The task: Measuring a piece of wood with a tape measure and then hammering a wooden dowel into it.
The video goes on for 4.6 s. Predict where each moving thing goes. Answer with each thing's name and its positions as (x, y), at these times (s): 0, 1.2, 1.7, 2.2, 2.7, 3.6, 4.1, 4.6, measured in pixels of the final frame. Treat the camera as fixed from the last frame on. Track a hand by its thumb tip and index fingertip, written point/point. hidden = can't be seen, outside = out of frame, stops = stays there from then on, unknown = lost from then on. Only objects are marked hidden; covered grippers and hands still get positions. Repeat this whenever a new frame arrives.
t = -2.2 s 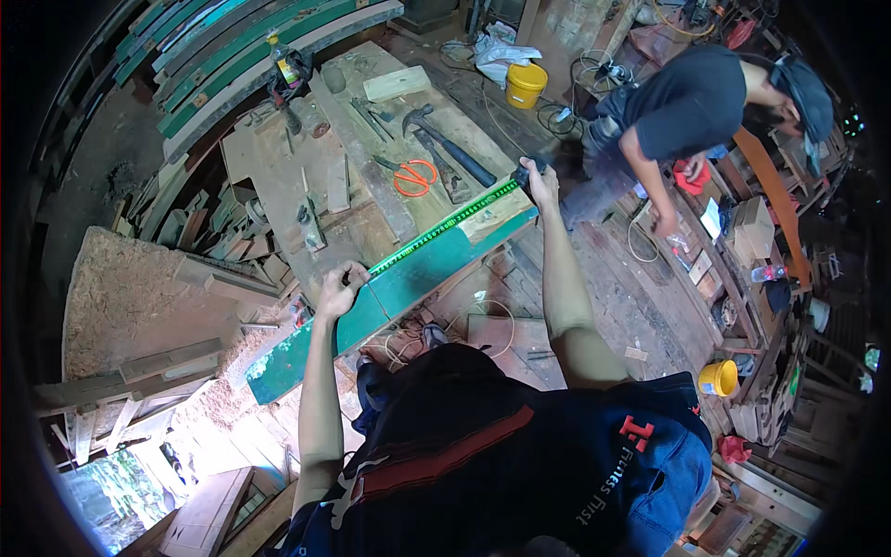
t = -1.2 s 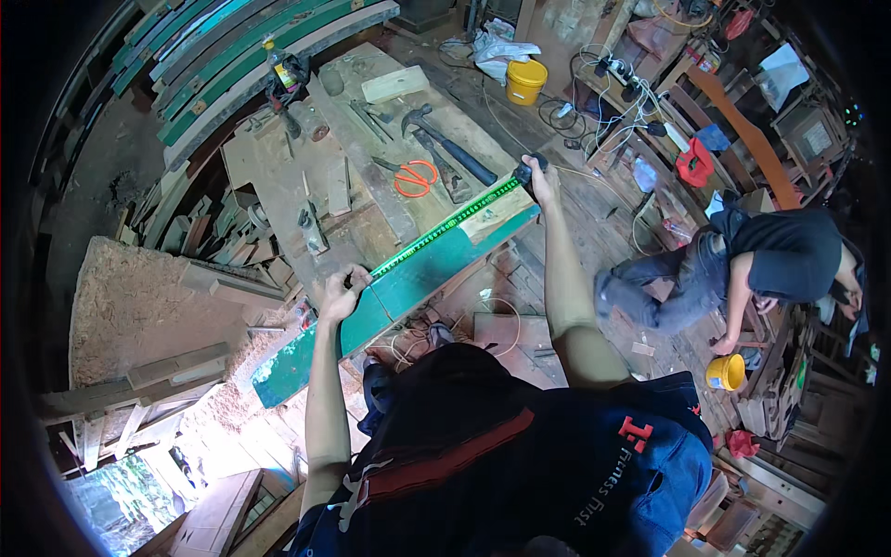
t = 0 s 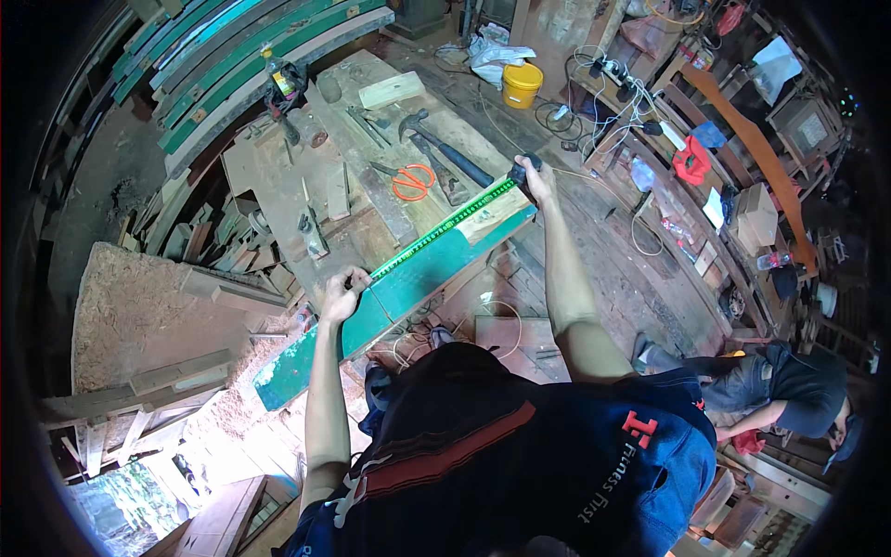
tape measure with dark case and green blade: (519, 171) (527, 170) (520, 169) (519, 171) (522, 168) (538, 203) (545, 192) (539, 193)
left hand: (365, 284)/(366, 281) (364, 279)/(364, 277) (364, 279)/(364, 277) (363, 281)/(364, 278) (357, 272)/(358, 277) (383, 303)/(382, 301) stops
right hand: (520, 158)/(522, 165) (525, 154)/(528, 164) (518, 155)/(522, 168) (516, 157)/(517, 167) (519, 153)/(526, 157) (541, 191)/(546, 197) (549, 176)/(552, 190) (543, 175)/(544, 190)

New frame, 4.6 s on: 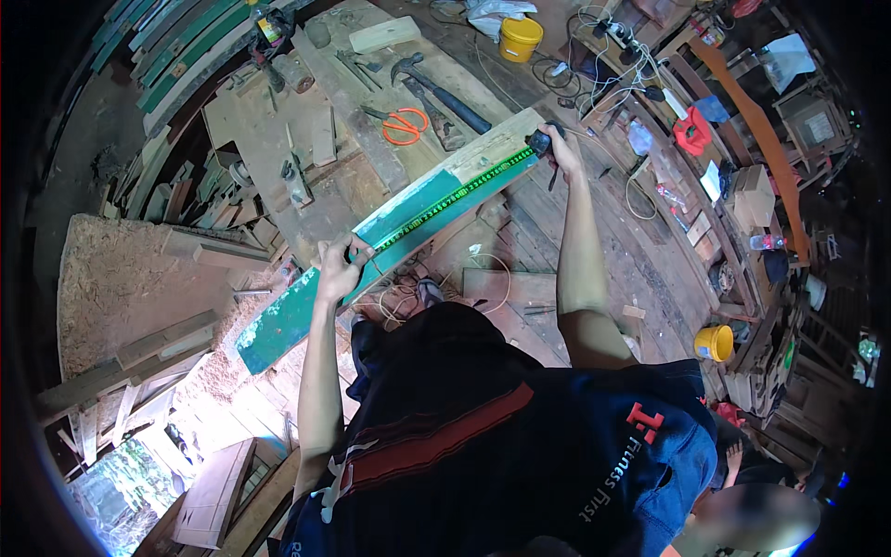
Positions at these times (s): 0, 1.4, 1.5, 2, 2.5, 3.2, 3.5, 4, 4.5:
tape measure with dark case and green blade: (540, 142) (539, 140) (539, 140) (541, 142) (539, 142) (539, 140) (541, 141) (549, 141) (393, 234)
left hand: (371, 253)/(365, 252) (372, 253)/(366, 253) (372, 253)/(366, 253) (374, 255)/(369, 253) (372, 254)/(366, 253) (370, 254)/(366, 252) (370, 253)/(366, 250) (369, 243)/(368, 242) (247, 328)/(247, 327)
right hand: (544, 124)/(544, 140) (541, 125)/(540, 138) (540, 125)/(540, 138) (543, 126)/(540, 139) (542, 125)/(539, 137) (542, 124)/(541, 139) (543, 125)/(542, 139) (558, 121)/(561, 126) (383, 225)/(401, 213)

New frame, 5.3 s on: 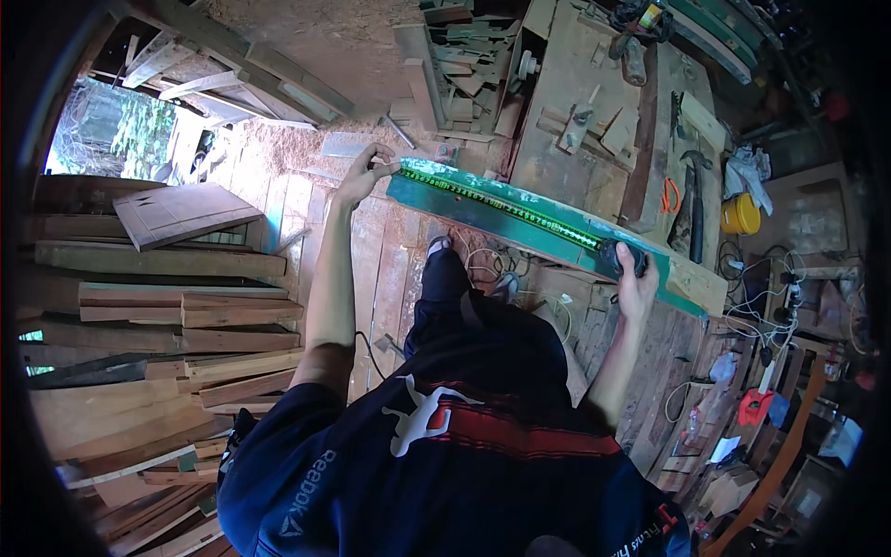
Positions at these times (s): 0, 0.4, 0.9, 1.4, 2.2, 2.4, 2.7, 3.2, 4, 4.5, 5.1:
tape measure with dark case and green blade: (620, 259) (638, 262) (611, 243) (603, 233) (601, 230) (604, 230) (599, 230) (601, 222) (592, 225) (580, 222) (494, 192)
left hand: (397, 165)/(396, 161) (386, 162)/(392, 160) (388, 161)/(395, 159) (388, 161)/(394, 158) (389, 163)/(394, 159) (390, 161)/(395, 158) (388, 163)/(394, 161) (380, 158)/(383, 154) (397, 166)/(393, 161) (398, 165)/(385, 172) (404, 160)/(394, 167)
right hand: (622, 244)/(627, 249) (640, 249)/(645, 259) (607, 234)/(621, 248) (601, 222)/(608, 235) (604, 220)/(618, 221) (607, 219)/(620, 221) (603, 219)/(614, 226) (601, 214)/(611, 217) (596, 215)/(610, 219) (583, 215)/(599, 222) (487, 187)/(514, 183)

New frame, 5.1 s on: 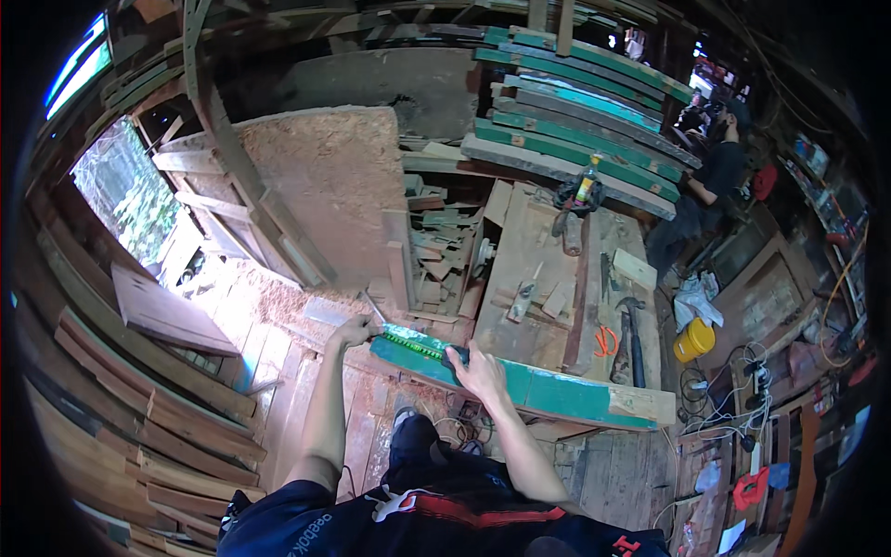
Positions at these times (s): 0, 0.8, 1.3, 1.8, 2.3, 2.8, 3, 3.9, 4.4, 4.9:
tape measure with dark case and green blade: (457, 358) (422, 349) (521, 406) (565, 415) (565, 415) (553, 418) (549, 417) (570, 418) (588, 418) (589, 411)
green-painted wooden plank: (518, 386) (518, 386) (505, 379) (519, 389) (519, 389) (519, 388) (519, 388) (515, 404) (483, 392) (484, 379)
left hand: (384, 329)/(375, 334) (384, 332)/(381, 332) (388, 333)/(378, 327) (369, 356)/(374, 339) (361, 358)/(364, 345) (446, 370)/(448, 324) (482, 399)/(493, 349) (475, 413)/(494, 367) (452, 395)/(462, 357) (459, 382)/(458, 347)
right hand: (450, 350)/(472, 349) (413, 357)/(435, 341) (519, 406)/(518, 400) (567, 409)/(564, 411) (566, 408)/(563, 410) (554, 411)/(550, 415) (551, 409)/(548, 412) (574, 411)/(567, 416) (594, 413)/(586, 419) (592, 407)/(588, 405)

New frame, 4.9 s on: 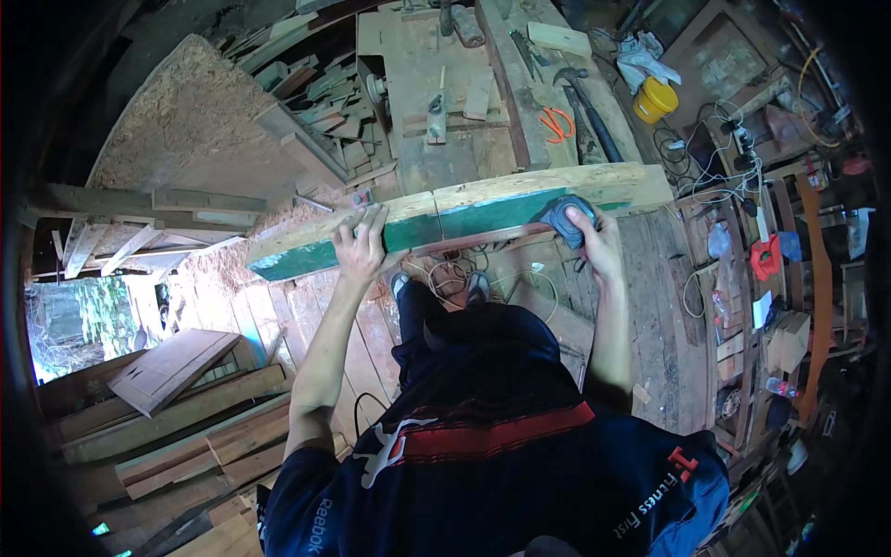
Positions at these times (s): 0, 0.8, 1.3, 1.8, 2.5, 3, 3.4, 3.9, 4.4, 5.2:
tape measure with dark case and green blade: (568, 217) (557, 192) (467, 152) (474, 167) (480, 157) stops
green-painted wooden plank: (439, 220) (432, 221) (437, 223) (437, 223) (439, 229) (441, 242) (441, 254) (450, 236) (460, 223) (484, 218)
left hand: (408, 243)/(383, 209) (403, 263)/(385, 217) (409, 260)/(387, 219) (413, 259)/(388, 219) (410, 265)/(389, 228) (409, 268)/(386, 242) (404, 283)/(386, 255) (412, 267)/(396, 235) (419, 263)/(403, 209) (441, 255)/(426, 200)
right hand: (570, 211)/(565, 208) (557, 185)/(553, 182) (460, 165)/(482, 148) (461, 173)/(480, 163) (490, 225)/(493, 191) (503, 239)/(504, 210) (512, 257)/(514, 232) (516, 246)/(522, 222) (526, 235)/(531, 215) (582, 150)/(598, 136)

